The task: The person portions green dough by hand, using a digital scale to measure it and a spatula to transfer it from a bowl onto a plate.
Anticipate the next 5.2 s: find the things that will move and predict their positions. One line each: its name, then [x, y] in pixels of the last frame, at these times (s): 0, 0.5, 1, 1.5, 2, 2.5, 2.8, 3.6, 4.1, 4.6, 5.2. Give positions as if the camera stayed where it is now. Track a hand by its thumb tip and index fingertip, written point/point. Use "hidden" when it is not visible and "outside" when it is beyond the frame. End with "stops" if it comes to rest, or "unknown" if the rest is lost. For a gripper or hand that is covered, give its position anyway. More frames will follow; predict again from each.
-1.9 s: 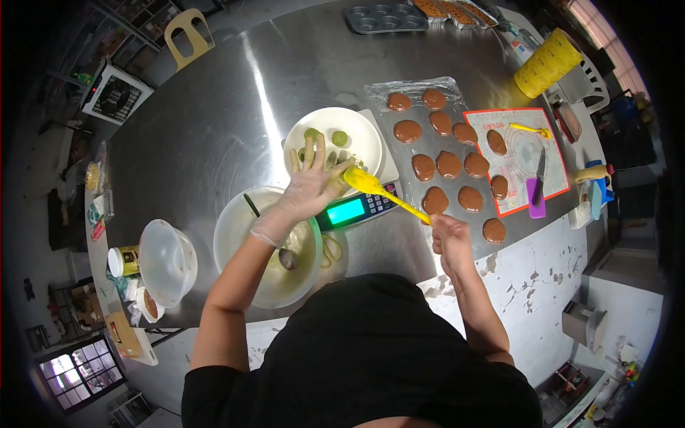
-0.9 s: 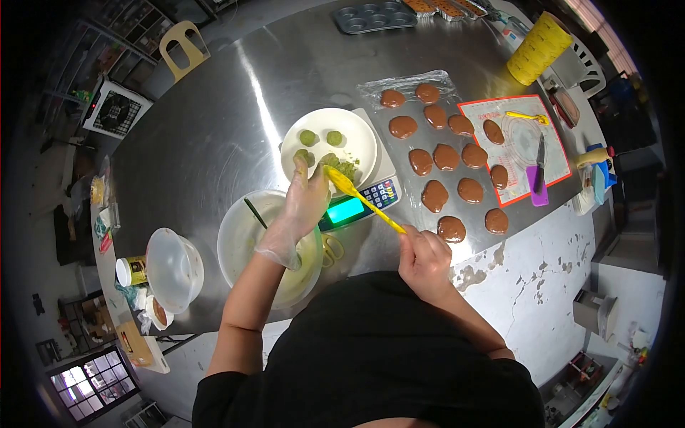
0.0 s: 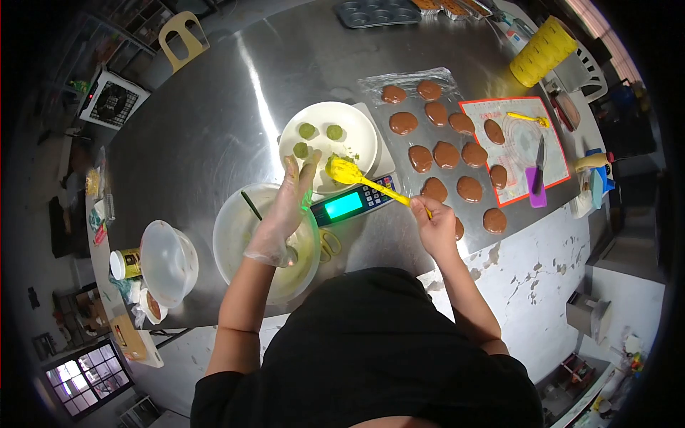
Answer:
long yellow spatula: [372, 184] [381, 183] [388, 176] [387, 177] [397, 171] [392, 177] [390, 174] [392, 175] [396, 159] [395, 151] [385, 151]
left hand: [284, 158]/[315, 156] [290, 161]/[313, 153] [325, 142]/[331, 141] [324, 165]/[335, 141] [330, 159]/[336, 131] [337, 161]/[342, 132] [340, 158]/[340, 125] [337, 170]/[345, 130] [312, 172]/[316, 149] [337, 178]/[325, 152] [330, 167]/[326, 141]
right hand: [412, 201]/[412, 202] [421, 198]/[418, 201] [434, 193]/[425, 203] [430, 190]/[425, 204] [437, 186]/[435, 191] [435, 191]/[425, 203] [432, 194]/[420, 202] [432, 197]/[422, 207] [440, 182]/[431, 190] [432, 168]/[431, 164] [421, 162]/[422, 159]

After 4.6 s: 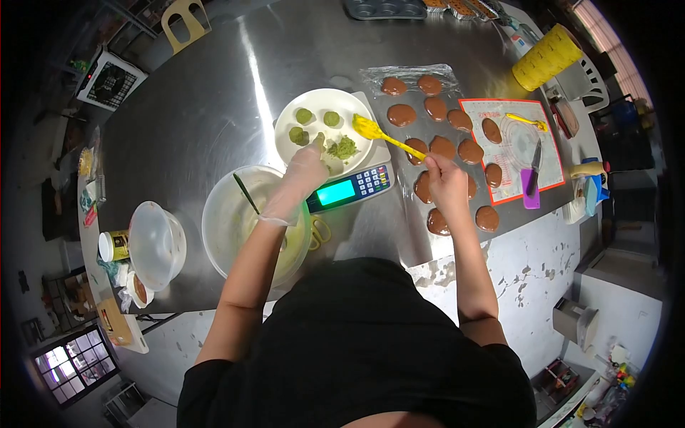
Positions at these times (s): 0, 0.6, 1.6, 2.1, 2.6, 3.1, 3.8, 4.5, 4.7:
long yellow spatula: [392, 140] [382, 140] [372, 170] [367, 165] [370, 163] [370, 155] [367, 162] [302, 172] [275, 182]
portion of green dough: [342, 148] [342, 148] [339, 155] [328, 148] [328, 143] [331, 142] [330, 147] [272, 170] [253, 194]
left hand: [331, 164]/[321, 138] [325, 153]/[323, 127] [339, 169]/[329, 137] [325, 157]/[322, 127] [333, 157]/[322, 128] [332, 155]/[326, 132] [323, 145]/[331, 133] [265, 166]/[271, 152] [236, 192]/[249, 177]
right hand: [429, 159]/[428, 155] [417, 153]/[419, 150] [403, 193]/[402, 194] [399, 186]/[395, 191] [401, 187]/[400, 188] [405, 188]/[406, 182] [404, 195]/[406, 184] [350, 197]/[350, 189] [323, 200]/[323, 194]

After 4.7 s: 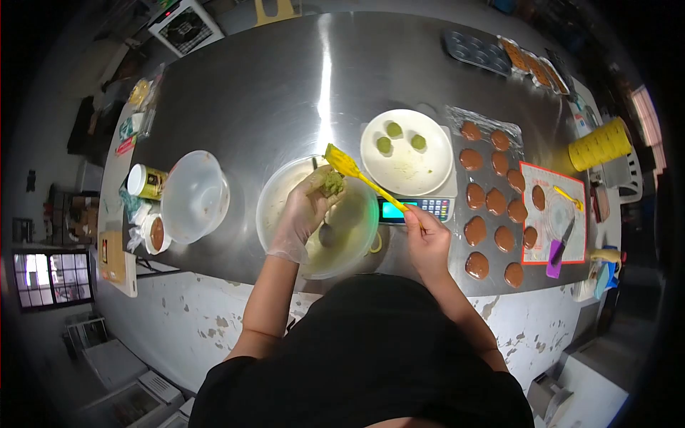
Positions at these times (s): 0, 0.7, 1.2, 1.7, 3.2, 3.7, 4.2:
long yellow spatula: [367, 181] [450, 183] [450, 185] [433, 184] [368, 215] [373, 216] [375, 216]
portion of green dough: [332, 184] [319, 201] [328, 206] [335, 203] [326, 205] [323, 198] [325, 191]
left hand: [318, 176]/[332, 167] [298, 193]/[317, 184] [309, 197]/[327, 191] [320, 196]/[336, 193] [318, 190]/[333, 186] [334, 201]/[333, 185] [331, 194]/[333, 180]
right hand: [408, 213]/[408, 207] [477, 211]/[477, 211] [482, 202]/[482, 201] [469, 199]/[468, 199] [416, 235]/[406, 221] [425, 240]/[409, 222] [428, 239]/[412, 223]

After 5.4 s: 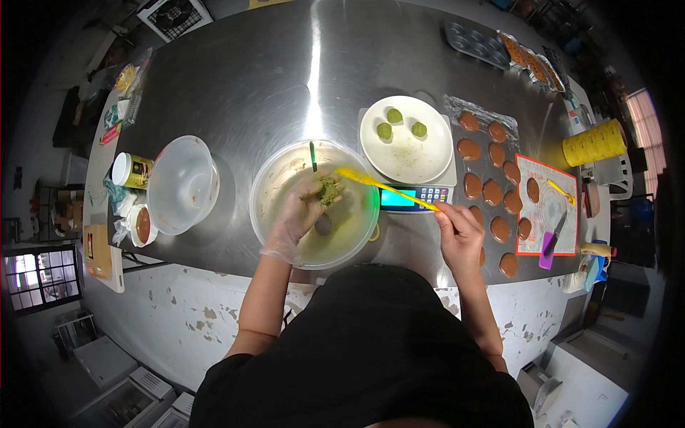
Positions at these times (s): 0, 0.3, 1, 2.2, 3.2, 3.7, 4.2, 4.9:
long yellow spatula: [385, 187] [372, 194] [372, 195] [376, 190] [362, 197] [360, 191] [357, 202] [356, 198]
portion of green dough: [330, 189] [330, 190] [309, 191] [321, 189] [324, 184] [331, 179] [326, 184] [329, 174]
left hand: [320, 181]/[332, 171] [318, 177]/[330, 168] [287, 171]/[312, 184] [313, 167]/[330, 168] [302, 161]/[339, 150] [296, 153]/[340, 147] [294, 154]/[341, 151] [297, 172]/[340, 141]
right hand: [438, 212]/[439, 202] [421, 221]/[421, 213] [418, 227]/[417, 218] [422, 223]/[420, 214] [405, 234]/[405, 227] [399, 231]/[397, 223] [393, 234]/[387, 230] [406, 229]/[392, 228]

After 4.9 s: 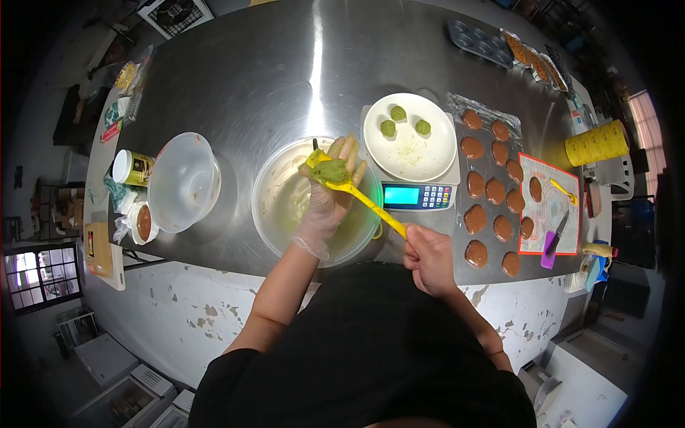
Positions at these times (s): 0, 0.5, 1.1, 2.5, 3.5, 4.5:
long yellow spatula: [360, 196] [363, 196] [377, 186] [365, 187] [377, 186] [377, 183]
portion of green dough: [333, 171] [336, 173] [352, 161] [316, 165] [330, 174] [331, 167]
left hand: [300, 169]/[343, 138] [313, 169]/[330, 141] [335, 168]/[323, 139] [314, 169]/[315, 133] [340, 176]/[336, 149] [313, 154]/[334, 144]
right hand: [410, 228]/[396, 226] [414, 226]/[401, 227] [424, 224]/[412, 222] [417, 229]/[418, 215] [429, 223]/[430, 210] [428, 221]/[430, 209]

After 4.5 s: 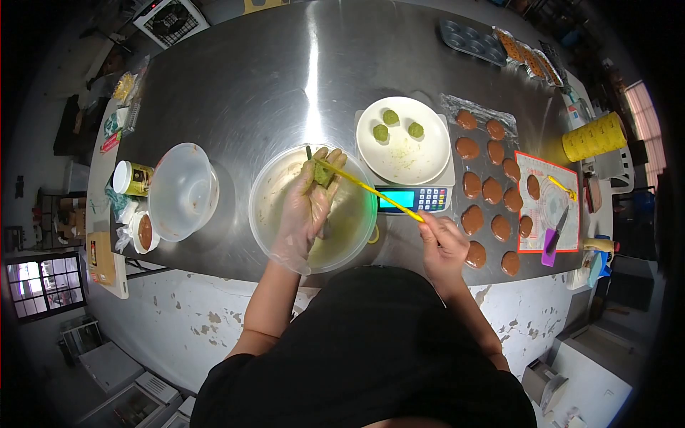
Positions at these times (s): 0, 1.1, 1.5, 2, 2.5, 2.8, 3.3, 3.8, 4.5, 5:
long yellow spatula: [368, 188] [352, 192] [349, 204] [362, 188] [348, 194] [350, 206] [361, 187] [355, 203] [396, 175] [453, 162]
portion of green dough: [323, 173] [318, 174] [311, 167] [316, 168] [310, 163] [307, 162] [314, 172] [316, 167] [312, 168] [366, 154]
left hand: [305, 162]/[326, 151] [305, 168]/[311, 147] [298, 169]/[303, 147] [302, 169]/[307, 142] [300, 164]/[301, 143] [292, 164]/[299, 143] [309, 177]/[312, 142] [318, 178]/[305, 144] [301, 166]/[320, 152] [351, 148]/[369, 147]
right hand: [421, 224]/[422, 212] [403, 237]/[399, 221] [406, 245]/[402, 229] [406, 230]/[406, 216] [401, 249]/[390, 228] [407, 247]/[402, 230] [414, 228]/[413, 213] [409, 248]/[404, 234] [438, 223]/[434, 210] [479, 212]/[474, 201]

